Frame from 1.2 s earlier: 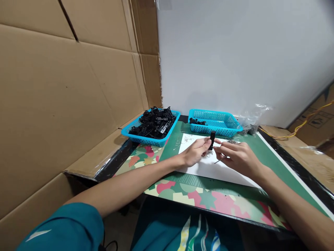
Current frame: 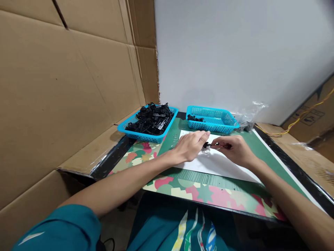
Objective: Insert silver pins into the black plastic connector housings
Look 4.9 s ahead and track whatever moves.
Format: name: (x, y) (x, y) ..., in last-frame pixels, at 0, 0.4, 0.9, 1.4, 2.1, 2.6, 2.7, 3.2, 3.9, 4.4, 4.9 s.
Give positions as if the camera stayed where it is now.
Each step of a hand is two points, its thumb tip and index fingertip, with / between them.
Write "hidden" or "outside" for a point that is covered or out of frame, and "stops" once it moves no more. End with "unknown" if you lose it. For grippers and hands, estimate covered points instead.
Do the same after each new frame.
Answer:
black plastic connector housing: (207, 145) (208, 146) (214, 153) (212, 152) (212, 152) (215, 146) (214, 139) (212, 135) (207, 131) (209, 133) (208, 134)
thin metal push tool: (216, 144) (219, 149) (218, 142) (215, 139) (216, 140) (232, 129) (238, 129) hidden hidden hidden hidden
left hand: (211, 134)/(208, 144) (211, 150)/(209, 148) (212, 158)/(210, 155) (211, 155)/(209, 155) (210, 155)/(208, 157) (214, 147)/(209, 147) (213, 141)/(207, 142) (210, 135)/(208, 133) (211, 142)/(212, 142) (216, 140)/(215, 142) (213, 143)/(215, 144)
right hand: (214, 145)/(213, 149) (213, 148)/(216, 151) (213, 134)/(216, 147) (206, 139)/(218, 152) (207, 140)/(219, 152) (226, 125)/(229, 140) (234, 121)/(237, 137) (230, 143)/(231, 146) (224, 138)/(225, 142) (217, 142)/(215, 141) (217, 143)/(214, 143)

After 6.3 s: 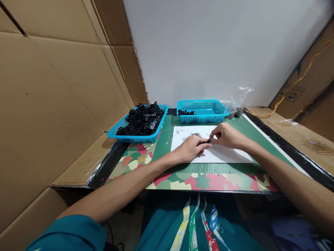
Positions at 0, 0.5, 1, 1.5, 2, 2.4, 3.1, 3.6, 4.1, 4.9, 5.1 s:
black plastic connector housing: (207, 142) (207, 143) (206, 143) (206, 143) (206, 143) (206, 143) (206, 143) (206, 143) (205, 141) (186, 109) (185, 111)
left hand: (213, 145)/(206, 153) (213, 147)/(210, 152) (211, 148)/(209, 145) (212, 148)/(211, 143) (211, 147)/(212, 143) (212, 148)/(211, 144) (211, 147)/(211, 142) (211, 146)/(211, 147) (210, 143)/(210, 144) (189, 106)/(186, 108) (180, 103)/(178, 105)
right hand: (213, 140)/(214, 144) (211, 139)/(218, 146) (209, 135)/(216, 141) (212, 140)/(215, 143) (212, 140)/(216, 143) (214, 126)/(213, 135) (207, 127)/(214, 137) (206, 131)/(214, 139) (205, 128)/(213, 135) (222, 133)/(223, 134) (223, 136)/(223, 136)

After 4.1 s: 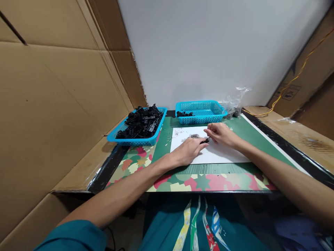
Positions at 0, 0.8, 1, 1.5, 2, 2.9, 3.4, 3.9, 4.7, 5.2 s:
black plastic connector housing: (205, 141) (185, 110) (183, 112) hidden hidden hidden hidden hidden hidden hidden
black plastic connector housing: hidden hidden hidden hidden (143, 112) (199, 129) (193, 140) (198, 135) (201, 148) (202, 144)
left hand: (209, 144)/(209, 144) (188, 107)/(185, 109) (178, 104)/(177, 106) (147, 123)/(145, 121) (146, 114)/(145, 114) (200, 118)/(197, 122) (201, 131)/(202, 135) (204, 140)/(209, 132) (204, 135)/(201, 141) (203, 132)/(200, 140)
right hand: (204, 128)/(212, 135) (221, 133)/(222, 134) (222, 135)/(222, 136) (220, 138)/(220, 138) (221, 134)/(224, 134) (215, 130)/(219, 132) (206, 129)/(209, 132) (202, 132)/(207, 135) stops

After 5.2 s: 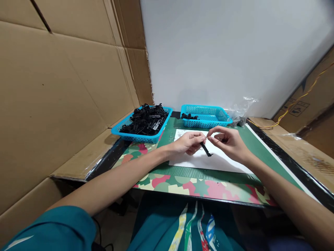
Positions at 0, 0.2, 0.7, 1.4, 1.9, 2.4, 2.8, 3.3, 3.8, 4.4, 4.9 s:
left hand: (207, 136)/(204, 144) (208, 136)/(205, 142) (207, 147)/(210, 142) (210, 152)/(209, 148) (210, 150)/(207, 155) (210, 153)/(210, 148) (211, 155)/(210, 149) (210, 154)/(210, 149) (210, 153)/(208, 152) (210, 153)/(209, 153) (210, 154)/(209, 148)
right hand: (208, 137)/(208, 139) (206, 137)/(208, 142) (212, 143)/(215, 148) (213, 146)/(216, 149) (211, 145)/(217, 149) (217, 127)/(215, 140) (212, 129)/(217, 143) (209, 141)/(213, 146) (213, 145)/(214, 149) (212, 145)/(218, 149) (215, 132)/(215, 142)

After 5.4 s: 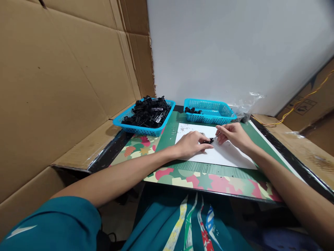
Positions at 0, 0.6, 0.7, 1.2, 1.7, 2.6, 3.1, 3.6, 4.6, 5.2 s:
black plastic connector housing: (209, 142) (209, 141) (209, 141) (209, 140) (199, 121) (199, 122) (200, 126) (202, 131) (205, 127) (206, 126)
left hand: (214, 147)/(212, 144) (213, 147)/(212, 144) (213, 146)/(212, 145) (213, 144)/(212, 145) (202, 123)/(204, 122) (203, 127)/(206, 129) (204, 132)/(207, 132) (207, 136)/(208, 138) (211, 132)/(209, 133) (213, 131)/(210, 133)
right hand: (215, 126)/(217, 136) (211, 134)/(216, 139) (211, 134)/(216, 140) (211, 131)/(216, 137) (210, 137)/(211, 140) (209, 134)/(210, 137) (208, 137)/(208, 140) (209, 132)/(210, 136) (212, 134)/(207, 133) (212, 133)/(208, 132)

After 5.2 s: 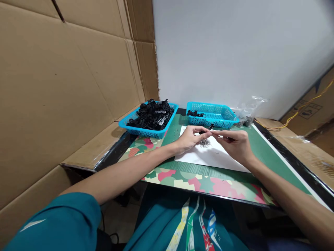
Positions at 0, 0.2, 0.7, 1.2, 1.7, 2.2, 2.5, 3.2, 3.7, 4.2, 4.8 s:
black plastic connector housing: (208, 129) (209, 130) (207, 129) (208, 126) (214, 127) (214, 127) (214, 130) (209, 137) (212, 143) (209, 145) (209, 145)
thin metal push tool: hidden hidden hidden hidden (220, 141) (220, 142) (221, 140) (219, 137) (224, 134) (217, 138) (216, 139)
left hand: (215, 134)/(212, 136) (216, 135)/(213, 136) (215, 134)/(210, 136) (210, 128)/(213, 124) (212, 135)/(215, 127) (211, 135)/(216, 127) (214, 134)/(216, 139) (211, 139)/(212, 135) (210, 148)/(212, 145) (209, 148)/(210, 147) (210, 148)/(210, 148)
right hand: (215, 136)/(210, 135) (216, 137)/(211, 137) (215, 137)/(212, 137) (220, 134)/(217, 136) (222, 136)/(215, 139) (217, 137)/(211, 139) (217, 136)/(212, 137) (215, 137)/(212, 139) (221, 126)/(218, 137) (217, 129)/(217, 138) (216, 130)/(217, 139)

